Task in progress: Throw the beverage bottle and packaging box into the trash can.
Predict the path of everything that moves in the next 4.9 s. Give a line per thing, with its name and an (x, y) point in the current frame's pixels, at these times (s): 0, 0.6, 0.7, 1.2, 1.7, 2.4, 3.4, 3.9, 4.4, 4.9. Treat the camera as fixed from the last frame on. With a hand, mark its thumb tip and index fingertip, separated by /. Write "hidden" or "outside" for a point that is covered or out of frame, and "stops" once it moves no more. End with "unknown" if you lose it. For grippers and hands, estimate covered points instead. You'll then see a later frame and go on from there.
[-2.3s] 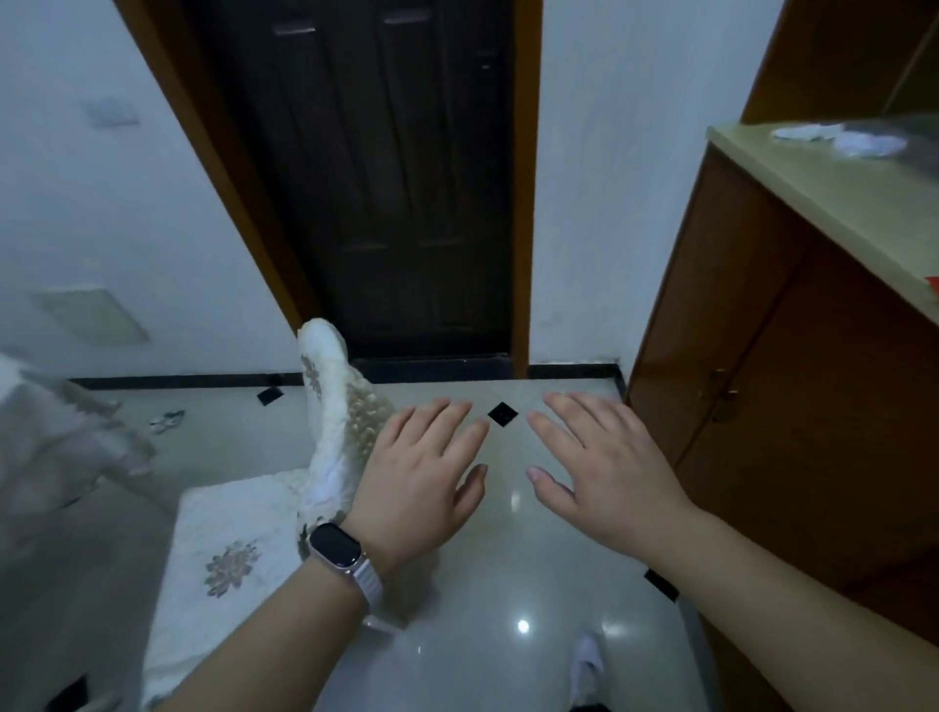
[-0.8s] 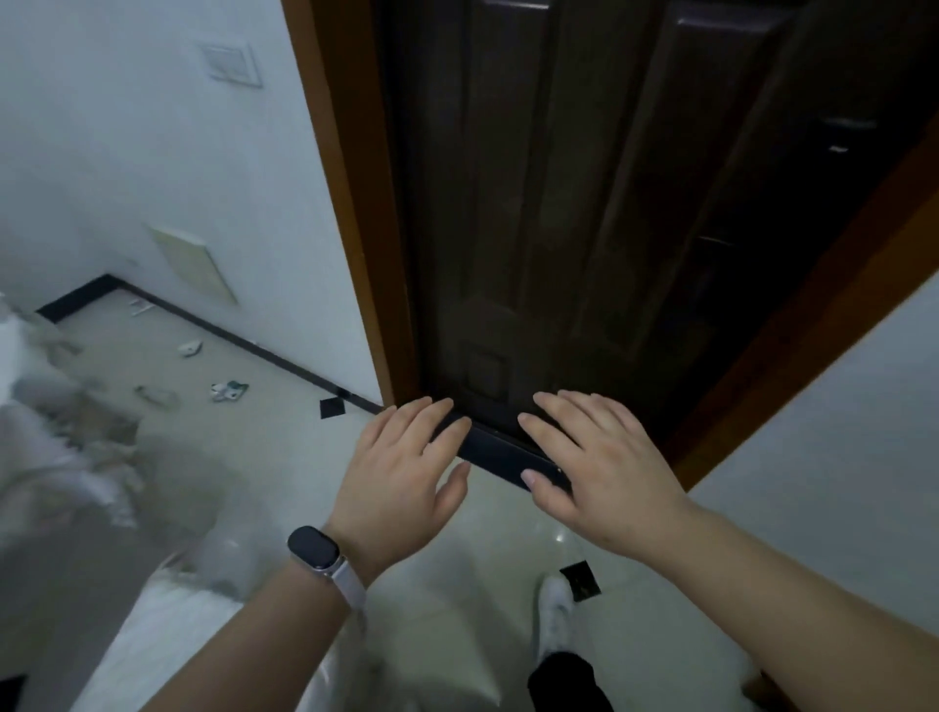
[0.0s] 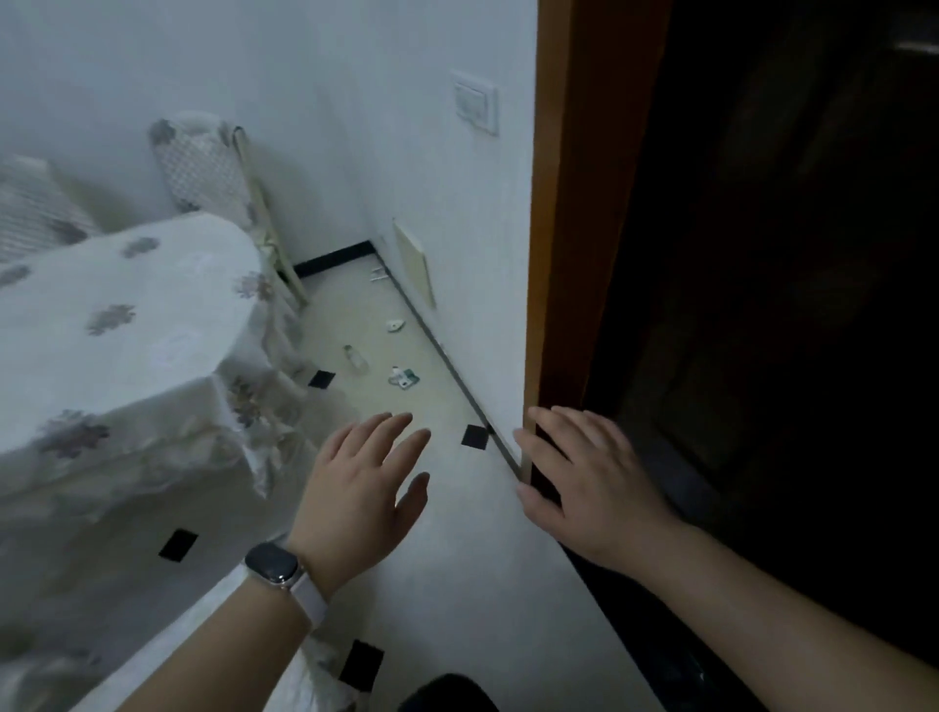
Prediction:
clear plastic beverage bottle: (355, 358) (355, 358) (355, 358) (355, 358) (355, 358) (355, 358) (355, 358) (355, 355) (362, 357) (356, 328)
crumpled green and white packaging: (403, 377) (403, 377) (403, 377) (403, 377) (403, 377) (403, 377) (403, 377) (400, 379) (405, 387) (388, 346)
left hand: (421, 474)/(418, 436) (331, 318)/(327, 300) (314, 300)/(312, 282) (276, 260)/(275, 250) (276, 204)/(273, 201) (292, 203)/(293, 202) (357, 326)/(350, 329) (368, 356)/(350, 357) (371, 360)/(362, 363) (366, 334)/(357, 333)
right hand: (523, 480)/(526, 438) (389, 287)/(395, 272) (367, 271)/(374, 257) (329, 239)/(333, 229) (320, 194)/(323, 193) (324, 198)/(332, 198) (382, 327)/(386, 323) (400, 377)/(393, 368) (411, 380)/(409, 376) (387, 340)/(389, 339)

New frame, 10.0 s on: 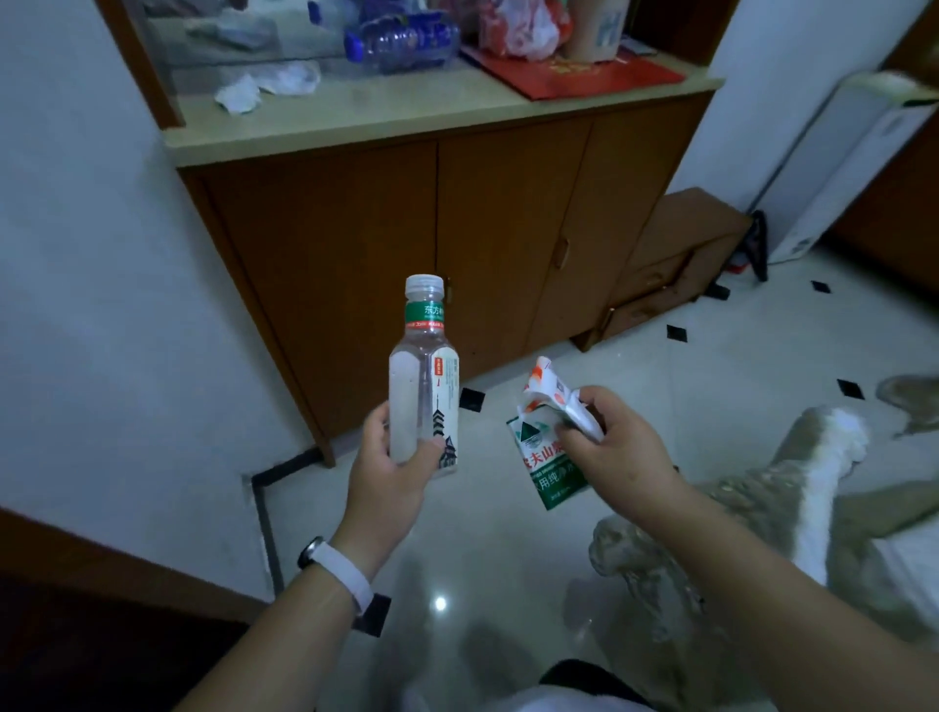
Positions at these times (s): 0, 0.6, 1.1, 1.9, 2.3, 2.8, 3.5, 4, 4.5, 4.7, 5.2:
clear plastic beverage bottle: (424, 377) (500, 256) (644, 190) (752, 146) (802, 157) (922, 151) outside outside outside outside outside
crumpled green and white packaging: (549, 433) (579, 305) (702, 241) (776, 185) (822, 191) (938, 186) outside outside outside outside outside
left hand: (440, 435)/(411, 398) (502, 295)/(485, 265) (634, 221)/(627, 197) (735, 163)/(738, 159) (784, 170)/(788, 166) (901, 161)/(901, 160) outside outside outside outside outside
right hand: (564, 424)/(562, 408) (590, 301)/(589, 294) (713, 243)/(717, 236) (787, 187)/(788, 184) (832, 195)/(833, 190) outside outside outside outside outside outside

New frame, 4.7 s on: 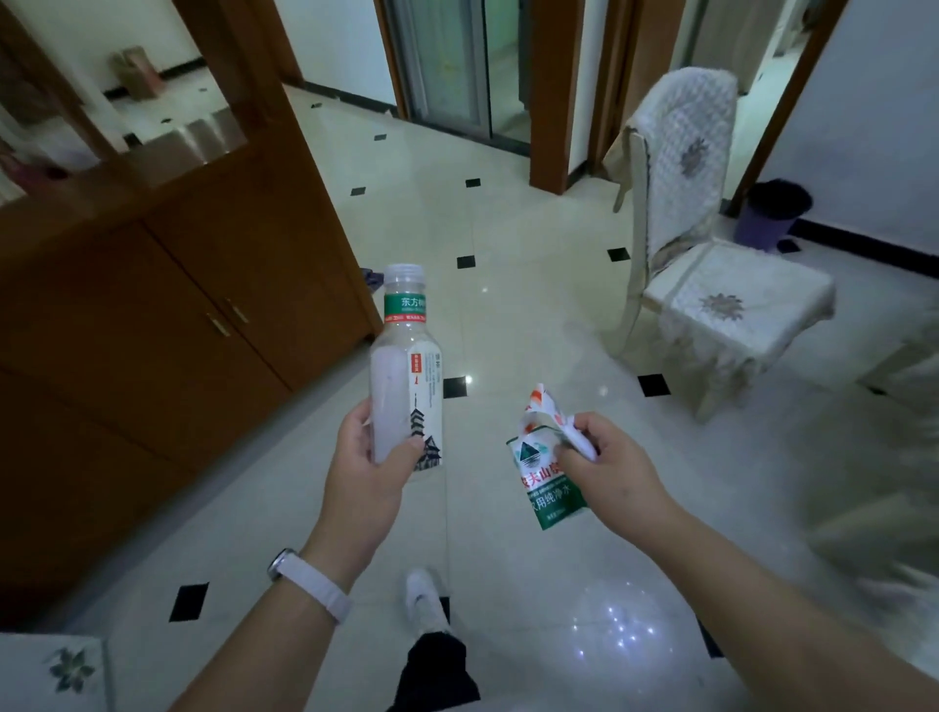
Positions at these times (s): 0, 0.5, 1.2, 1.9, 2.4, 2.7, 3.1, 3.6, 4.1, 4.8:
clear plastic beverage bottle: (405, 370) (375, 237) (463, 158) (560, 93) (563, 45) (589, 34) outside outside outside (833, 20)
crumpled green and white packaging: (547, 455) (451, 278) (517, 173) (614, 111) (592, 61) (623, 58) (677, 23) (721, 24) (754, 7) (836, 46)
left hand: (415, 438)/(388, 397) (375, 274)/(364, 253) (459, 182)/(453, 168) (551, 111)/(550, 104) (552, 61)/(550, 56) (581, 41)/(579, 47) (631, 14)/(632, 8) (684, 10)/(687, 6) outside (814, 23)/(825, 20)
right hand: (566, 451)/(566, 453) (463, 274)/(466, 277) (527, 170)/(526, 173) (622, 109)/(619, 106) (600, 57)/(598, 57) (630, 57)/(628, 56) (684, 21)/(681, 21) (726, 22)/(726, 21) (761, 6)/(760, 3) (842, 46)/(844, 46)

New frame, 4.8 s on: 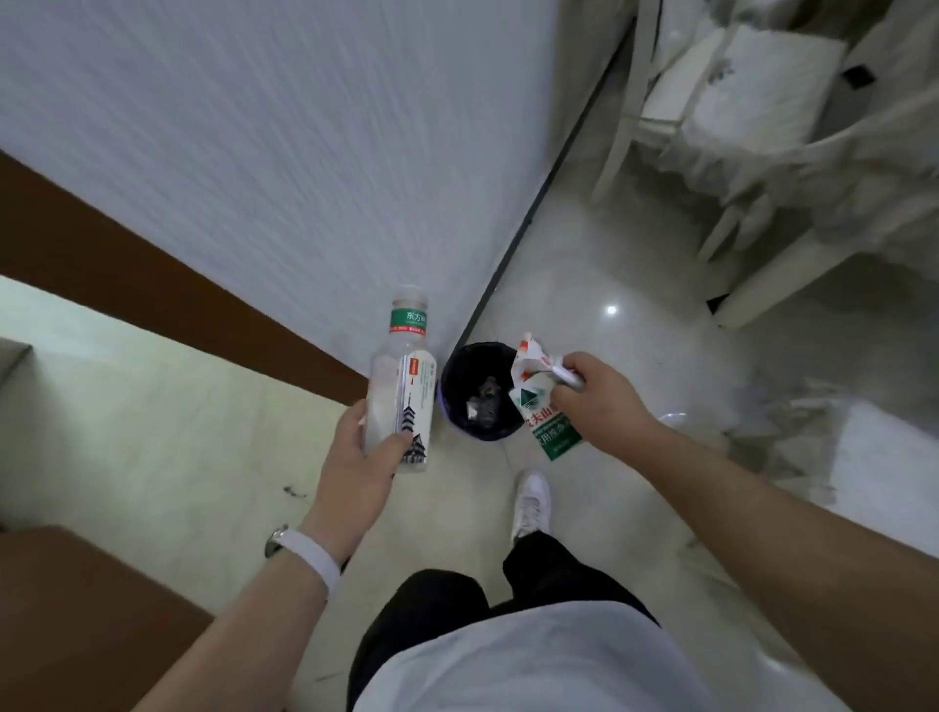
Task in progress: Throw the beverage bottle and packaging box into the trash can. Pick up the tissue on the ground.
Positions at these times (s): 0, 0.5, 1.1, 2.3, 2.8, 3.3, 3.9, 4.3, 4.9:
clear plastic beverage bottle: (402, 382) (459, 353) (469, 384) hidden hidden hidden hidden hidden hidden
crumpled green and white packaging: (541, 396) (532, 372) (501, 391) hidden hidden hidden hidden hidden hidden
left hand: (407, 433)/(388, 400) (451, 386)/(450, 371) (467, 397)/(459, 388) (530, 378)/(544, 354) (626, 495)/(667, 461) outside unknown
right hand: (561, 386)/(556, 381) (548, 369)/(549, 366) (506, 393)/(510, 393) (581, 401)/(609, 397) (727, 643)/(785, 647) outside unknown

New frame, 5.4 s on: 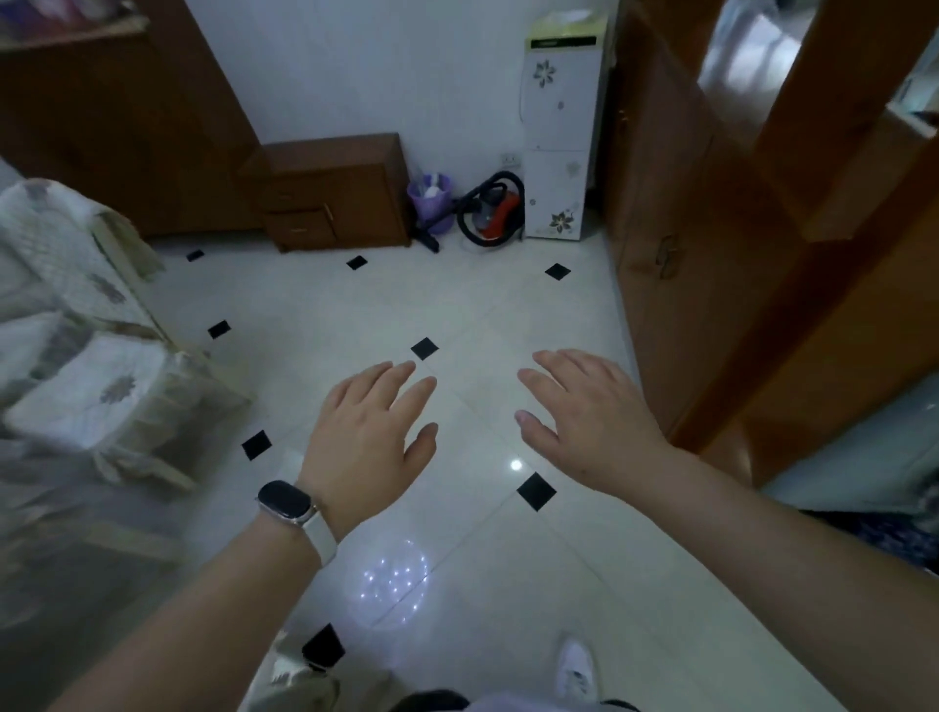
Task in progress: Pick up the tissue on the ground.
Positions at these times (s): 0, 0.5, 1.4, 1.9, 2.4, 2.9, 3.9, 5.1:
left hand: (425, 426)/(418, 388) (365, 306)/(360, 289) (236, 191)/(230, 185) (241, 120)/(233, 116) (200, 114)/(193, 111) (133, 98)/(127, 95) (83, 74)/(74, 72) outside
right hand: (528, 408)/(536, 380) (432, 283)/(441, 272) (272, 163)/(278, 158) (269, 104)/(270, 102) (223, 101)/(222, 98) (154, 82)/(154, 80) (103, 62)/(101, 63) outside

